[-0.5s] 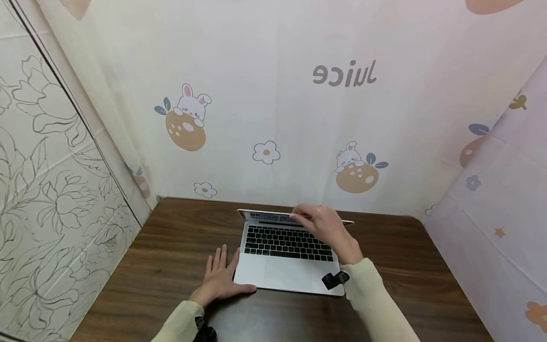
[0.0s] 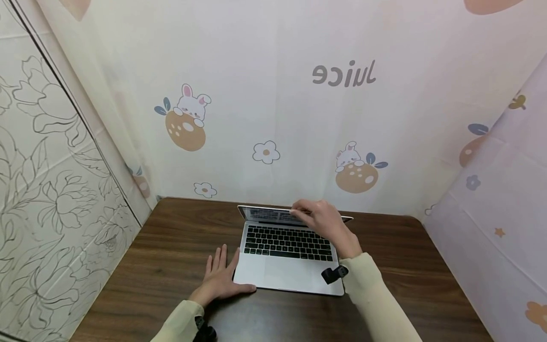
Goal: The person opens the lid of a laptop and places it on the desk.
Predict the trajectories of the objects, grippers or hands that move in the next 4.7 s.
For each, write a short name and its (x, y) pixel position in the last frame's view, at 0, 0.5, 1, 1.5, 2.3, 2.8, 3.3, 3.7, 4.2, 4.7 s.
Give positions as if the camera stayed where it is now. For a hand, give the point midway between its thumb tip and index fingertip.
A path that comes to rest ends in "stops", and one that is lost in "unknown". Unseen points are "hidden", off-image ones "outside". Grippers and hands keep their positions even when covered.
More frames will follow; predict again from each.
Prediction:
right hand: (300, 213) (300, 208) (300, 204) (300, 200) (301, 193) (300, 189) (300, 186) (300, 183) (299, 181) (299, 179)

